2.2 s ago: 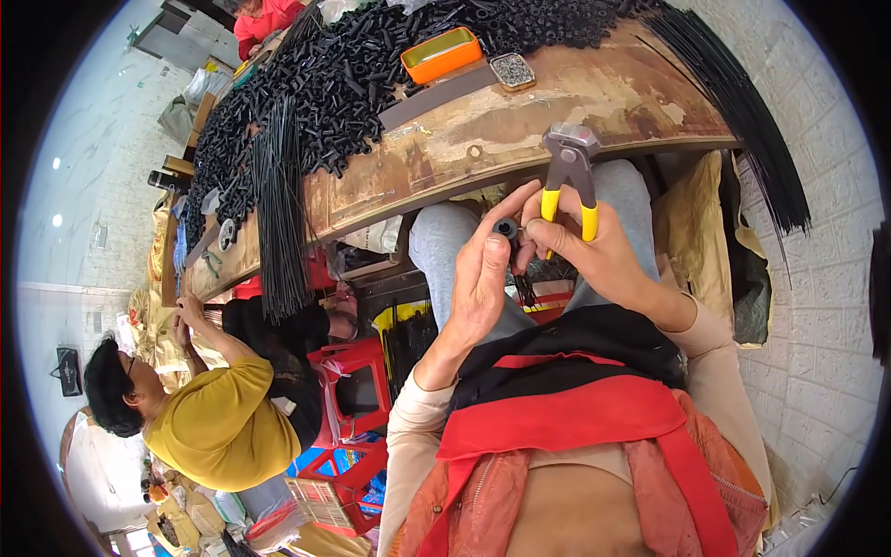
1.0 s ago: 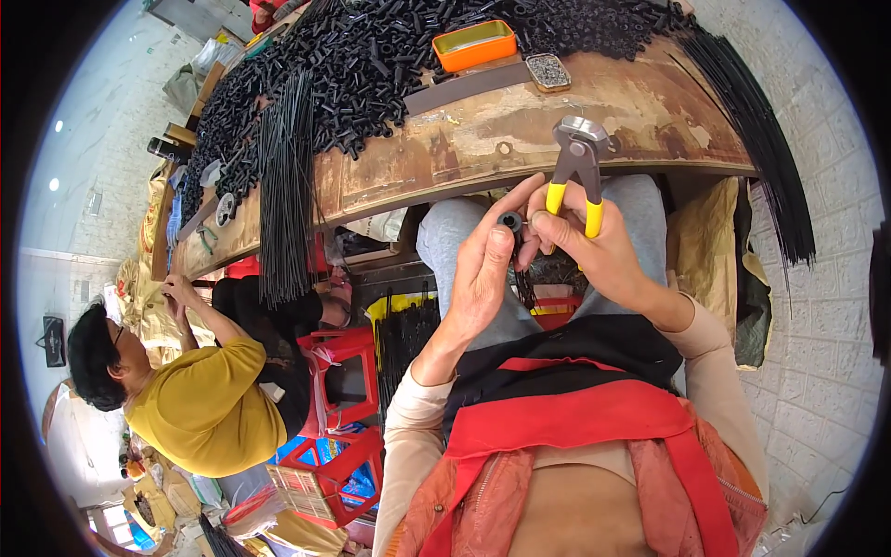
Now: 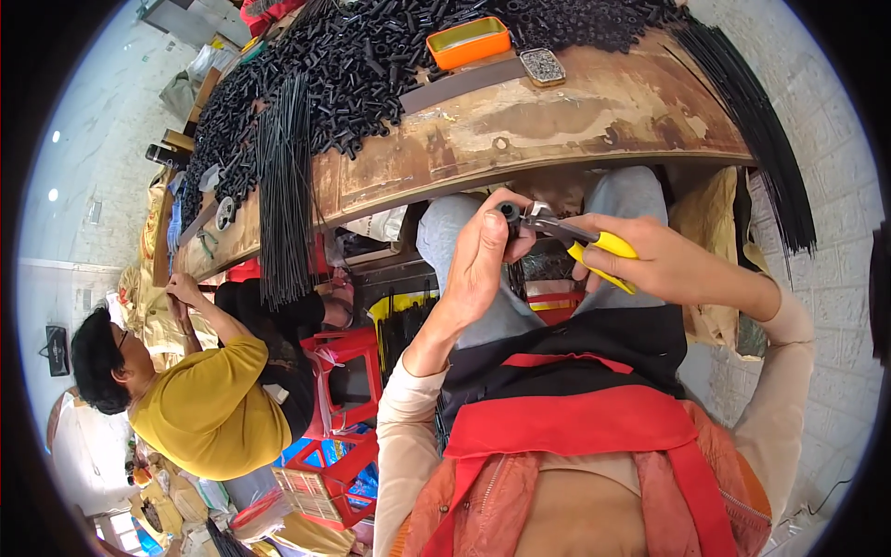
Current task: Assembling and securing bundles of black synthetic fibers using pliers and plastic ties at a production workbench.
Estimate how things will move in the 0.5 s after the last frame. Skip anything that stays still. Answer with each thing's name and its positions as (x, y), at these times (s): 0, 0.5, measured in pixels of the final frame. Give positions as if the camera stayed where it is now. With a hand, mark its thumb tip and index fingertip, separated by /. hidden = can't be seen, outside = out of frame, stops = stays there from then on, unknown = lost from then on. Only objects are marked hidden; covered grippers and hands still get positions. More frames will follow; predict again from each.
right hand: (588, 257)/(565, 235) (591, 260)/(595, 261)

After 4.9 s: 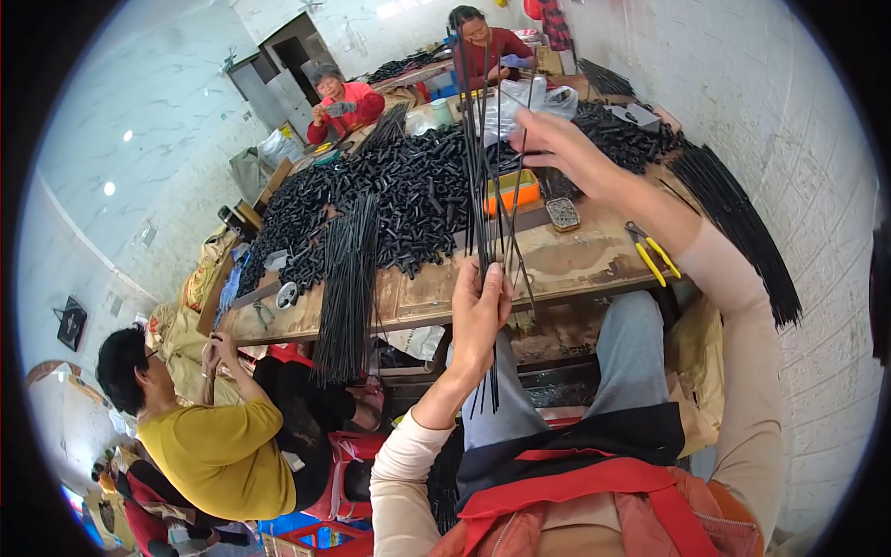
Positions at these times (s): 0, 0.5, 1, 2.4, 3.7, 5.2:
bundle of thin black rods: (483, 223) (504, 207) (534, 245) (530, 272) (503, 266) (503, 241)
left hand: (492, 265)/(502, 267) (484, 274)/(491, 284) (493, 275)/(488, 269) (524, 264)/(551, 263) (465, 217)/(482, 219) (504, 250)/(500, 227)
right hand: (524, 115)/(516, 135) (494, 167)/(500, 172) (573, 111)/(547, 123) (526, 191)/(501, 195) (508, 304)/(499, 303) (508, 188)/(499, 182)

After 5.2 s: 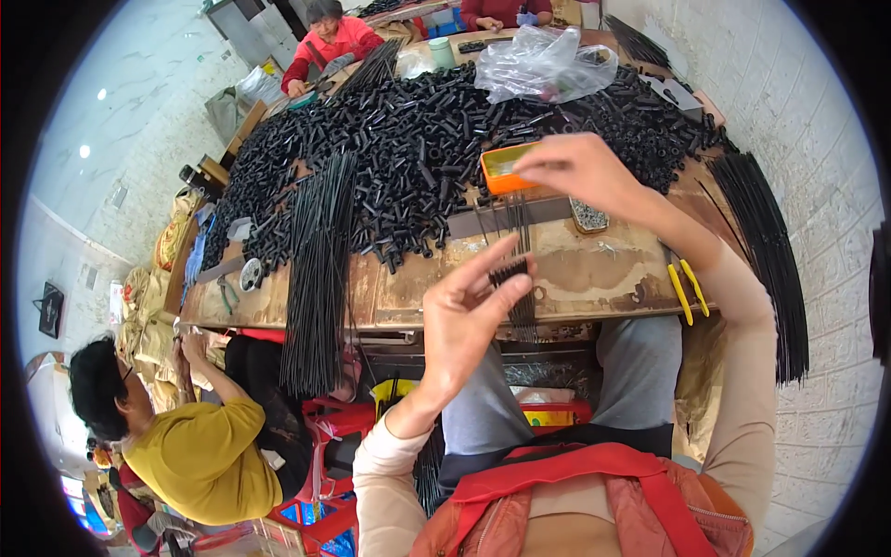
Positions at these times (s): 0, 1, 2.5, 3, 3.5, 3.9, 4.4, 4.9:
bundle of thin black rods: (518, 272) (515, 306) (513, 295) (515, 259) (517, 272) stops
thin metal wire: hidden (538, 266) hidden (526, 412) stops
left hand: (518, 285)/(515, 249) (510, 274)/(514, 250) (520, 318)/(521, 276) (538, 336)/(544, 281) (536, 323)/(542, 272) (514, 314)/(544, 272) (535, 327)/(545, 274) (535, 326)/(546, 274)
right hand: (528, 180)/(516, 169) (576, 272)/(555, 250) (566, 245)/(540, 228) (524, 162)/(521, 160) (531, 181)/(523, 174) (548, 207)/(527, 195) (547, 208)/(526, 196) (542, 201)/(531, 195)

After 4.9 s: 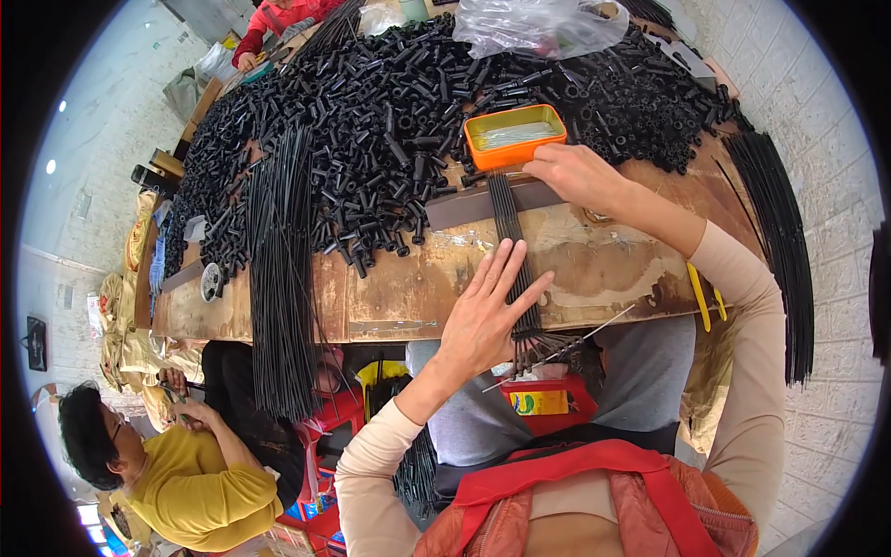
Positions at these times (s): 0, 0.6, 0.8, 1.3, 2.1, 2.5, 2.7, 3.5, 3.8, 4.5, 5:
bundle of thin black rods: (519, 276) (522, 279) (520, 279) (535, 347) (531, 347) (532, 348) (533, 348) (533, 341) (524, 332) (669, 341) (609, 326)
thin metal wire: (507, 173) (506, 171) (495, 174) (503, 194) (503, 194) (503, 194) (503, 194) (503, 194) (503, 194) hidden hidden
left hand: (537, 331)/(551, 272) (541, 331)/(553, 271) (541, 332)/(552, 272) (509, 335)/(554, 290) (509, 335)/(553, 292) unknown
right hand: (544, 178)/(531, 170) (538, 168)/(532, 160) (528, 174)/(521, 167) (525, 127)/(519, 126) (547, 185)/(527, 177) (532, 183)/(521, 178) (521, 181)/(507, 175) (531, 173)/(527, 169) (573, 333)/(520, 276) (743, 186)/(640, 152) (635, 166)/(646, 193)

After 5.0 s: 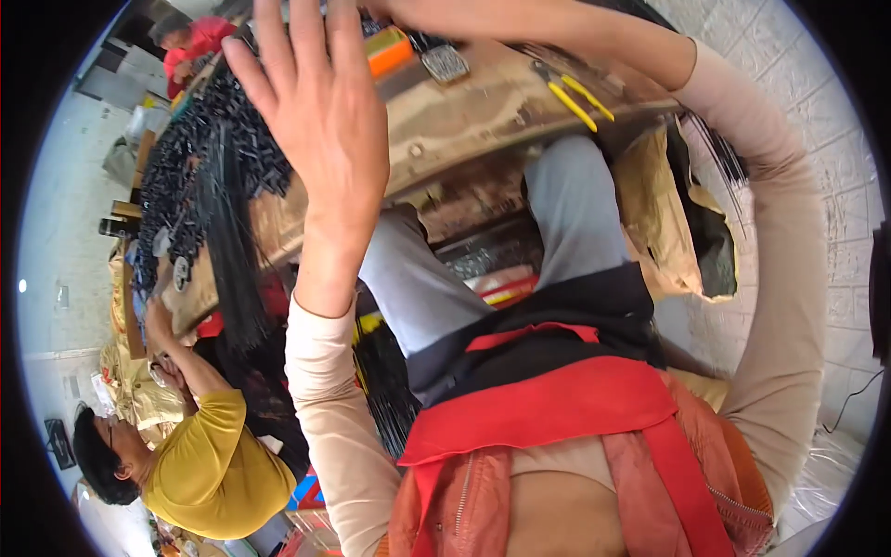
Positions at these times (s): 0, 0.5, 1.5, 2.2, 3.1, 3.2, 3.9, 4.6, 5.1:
bundle of thin black rods: (452, 118) (478, 158) (458, 176) (457, 177) (541, 323) (545, 329) (546, 341) (542, 343) (536, 343)
wide black plastic sleeve: hidden hidden hidden hidden (328, 155) (351, 209) (376, 264) (391, 261) (389, 268)
narrow black plastic hub: hidden hidden hidden (322, 84) (368, 99) (372, 172) (403, 229) (420, 228) (423, 230)
left hand: (368, 48)/(372, 2) (508, 251)/(502, 245) (319, 104)/(302, 107) (338, 94)/(332, 85) (409, 139)/(418, 136) (382, 175)/(394, 172) (397, 234)/(408, 224) (417, 236)/(425, 232) (419, 241)/(425, 231)
right hand: outside/(398, 8) (475, 169)/(477, 206) (446, 186)/(448, 188) (445, 184)/(447, 185) (470, 256)/(467, 257) (472, 260)/(469, 261) (475, 270)/(473, 270) (471, 271)/(468, 270) (467, 269)/(464, 265)

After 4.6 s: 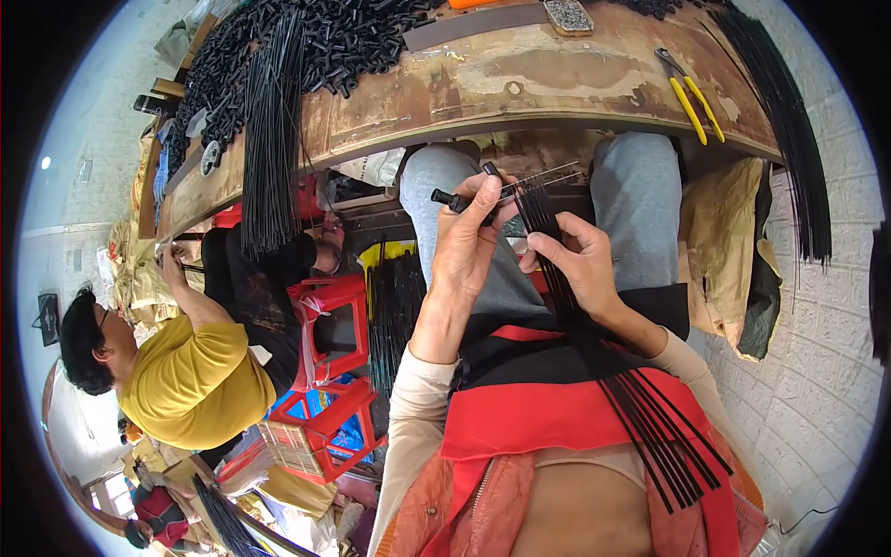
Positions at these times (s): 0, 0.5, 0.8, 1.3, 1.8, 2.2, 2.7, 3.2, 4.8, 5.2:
wide black plastic sleeve: (450, 201) (445, 208) (445, 217) (451, 213) (461, 219) (478, 145) (488, 142) (497, 142) (490, 150) (491, 158)
narrow black plastic hub: (493, 174) (496, 178) (494, 180) (496, 182) (499, 189) (504, 183) (511, 175) (513, 179) (506, 183) (506, 192)
left hand: (488, 182)/(496, 180) (490, 188)/(498, 180) (499, 201)/(495, 177) (497, 205)/(499, 183) (498, 212)/(516, 195) (519, 137)/(534, 134) (501, 162)/(503, 141) (504, 163)/(503, 136) (503, 203)/(492, 194) (492, 202)/(478, 198)
right hand: (534, 239)/(529, 235) (531, 236)/(527, 229) (527, 233)/(524, 225) (530, 229)/(522, 226) (533, 233)/(517, 225) (536, 234)/(516, 217) (539, 229)/(521, 214) (541, 228)/(521, 213) (534, 224)/(514, 206) (534, 231)/(517, 223)

